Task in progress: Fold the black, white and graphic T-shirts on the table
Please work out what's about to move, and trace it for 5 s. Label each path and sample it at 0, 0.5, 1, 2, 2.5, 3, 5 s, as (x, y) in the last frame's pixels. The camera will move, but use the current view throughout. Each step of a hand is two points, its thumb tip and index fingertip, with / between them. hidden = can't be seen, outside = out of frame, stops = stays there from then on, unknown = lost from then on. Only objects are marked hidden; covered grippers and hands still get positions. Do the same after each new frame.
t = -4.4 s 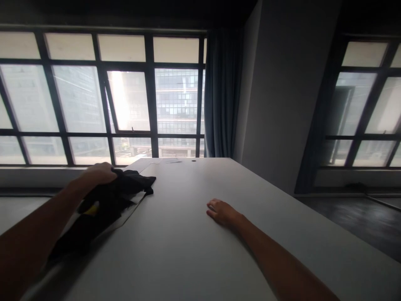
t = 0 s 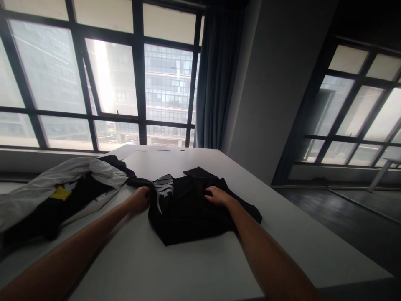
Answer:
black Nike T-shirt: (194, 209) (182, 200) (180, 196) (178, 187) (178, 194) (177, 190) (181, 201)
left hand: (149, 197)/(152, 197) (125, 177)/(121, 189) (146, 199)/(145, 189) (130, 193)/(130, 194) (114, 213)/(118, 209) (118, 190)/(117, 189) (121, 190)/(123, 181)

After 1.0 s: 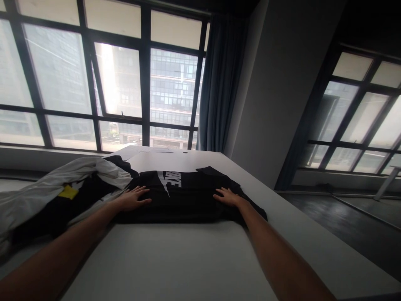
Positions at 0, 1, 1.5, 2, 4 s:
black Nike T-shirt: (185, 198) (184, 189) (185, 196) (184, 191) (186, 203)
left hand: (151, 200)/(150, 190) (136, 194)/(136, 194) (121, 213)/(124, 209) (125, 190)/(124, 189) (128, 190)/(130, 181)

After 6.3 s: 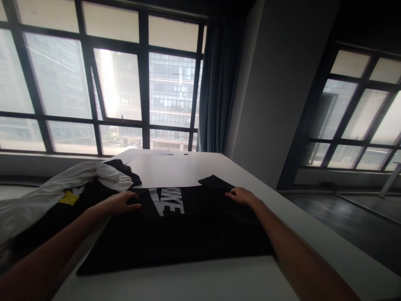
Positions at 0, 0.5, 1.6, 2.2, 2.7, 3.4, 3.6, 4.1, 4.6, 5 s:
black Nike T-shirt: (187, 227) (179, 224) (183, 206) (184, 204) (186, 205) (188, 209) (188, 210) (187, 209) (186, 202) (183, 202)
left hand: (140, 206)/(139, 200) (133, 193)/(136, 187) (127, 197)/(126, 195) (132, 202)/(130, 192) (124, 215)/(132, 199) (114, 224)/(127, 208) (122, 218)/(128, 207) (135, 206)/(134, 193) (159, 212)/(161, 199) (136, 203)/(138, 194)
right hand: (225, 194)/(229, 197) (214, 182)/(210, 176) (241, 196)/(236, 193) (240, 202)/(230, 194) (249, 208)/(248, 202) (265, 215)/(263, 213) (255, 210)/(263, 214) (237, 197)/(236, 193) (216, 200)/(217, 193) (226, 203)/(224, 197)

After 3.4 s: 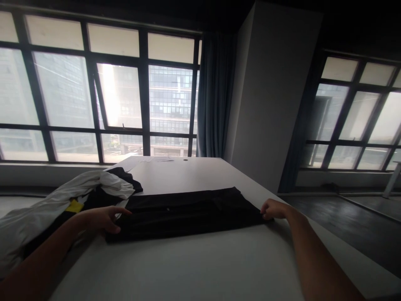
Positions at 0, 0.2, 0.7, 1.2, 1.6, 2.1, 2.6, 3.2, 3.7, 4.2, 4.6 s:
black Nike T-shirt: (188, 214) (188, 215) (188, 214) (186, 208) (183, 208) (183, 208) (182, 208) (185, 207) (182, 212) (177, 208) (180, 199)
left hand: (118, 230)/(130, 215) (125, 224)/(131, 214) (137, 212)/(136, 200) (160, 217)/(162, 205) (138, 209)/(139, 201) (138, 207)/(137, 208) (136, 207)/(138, 200) (137, 208)/(140, 204) (135, 223)/(140, 210) (156, 230)/(158, 217) (157, 228)/(164, 217)
right hand: (263, 218)/(262, 217) (254, 213)/(261, 217) (236, 201)/(234, 197) (216, 205)/(216, 198) (225, 208)/(223, 201) (223, 202)/(222, 200) (222, 197)/(220, 199) (232, 206)/(230, 199) (215, 206)/(218, 200) (189, 196)/(196, 193) (192, 188)/(195, 185)

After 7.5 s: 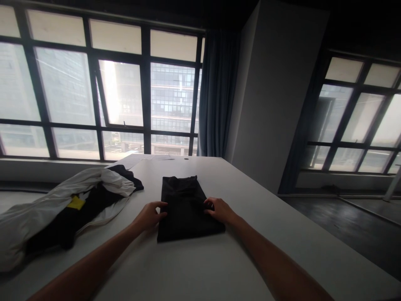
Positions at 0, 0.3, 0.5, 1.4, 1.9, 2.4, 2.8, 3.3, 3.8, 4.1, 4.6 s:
left hand: (167, 211)/(169, 203) (165, 209)/(167, 201) (166, 208)/(166, 198) (174, 228)/(172, 208) (163, 207)/(164, 205) (161, 203)/(164, 197) (173, 218)/(170, 204) (165, 202)/(164, 200) (168, 207)/(168, 200) (171, 217)/(172, 205) (164, 206)/(164, 201)
right hand: (205, 210)/(204, 202) (208, 201)/(207, 192) (208, 204)/(204, 198) (199, 210)/(199, 201) (201, 207)/(201, 200) (202, 202)/(200, 195) (197, 211)/(197, 202) (202, 206)/(197, 198) (199, 207)/(195, 199) (198, 211)/(194, 204) (207, 206)/(204, 199)

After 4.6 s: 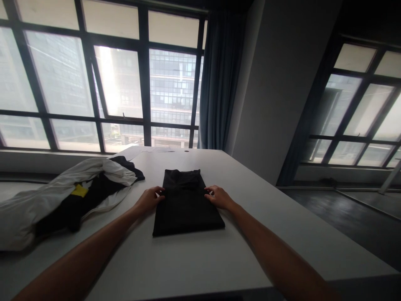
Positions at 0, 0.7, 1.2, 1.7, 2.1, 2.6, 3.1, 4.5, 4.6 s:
black Nike T-shirt: (186, 201) (185, 201) (186, 201) (186, 200) (186, 198) (185, 201) (185, 200) (185, 210) (186, 210)
left hand: (165, 196)/(165, 191) (162, 194)/(167, 184) (166, 202)/(171, 194) (158, 211)/(167, 211) (161, 197)/(163, 198) (164, 196)/(164, 185) (175, 197)/(177, 189) (182, 206)/(178, 195) (184, 208)/(183, 196)
right hand: (206, 196)/(203, 190) (212, 195)/(205, 191) (209, 201)/(201, 194) (215, 207)/(205, 206) (212, 190)/(208, 191) (206, 194)/(202, 188) (197, 193)/(196, 186) (188, 202)/(191, 193) (189, 201)/(192, 193)

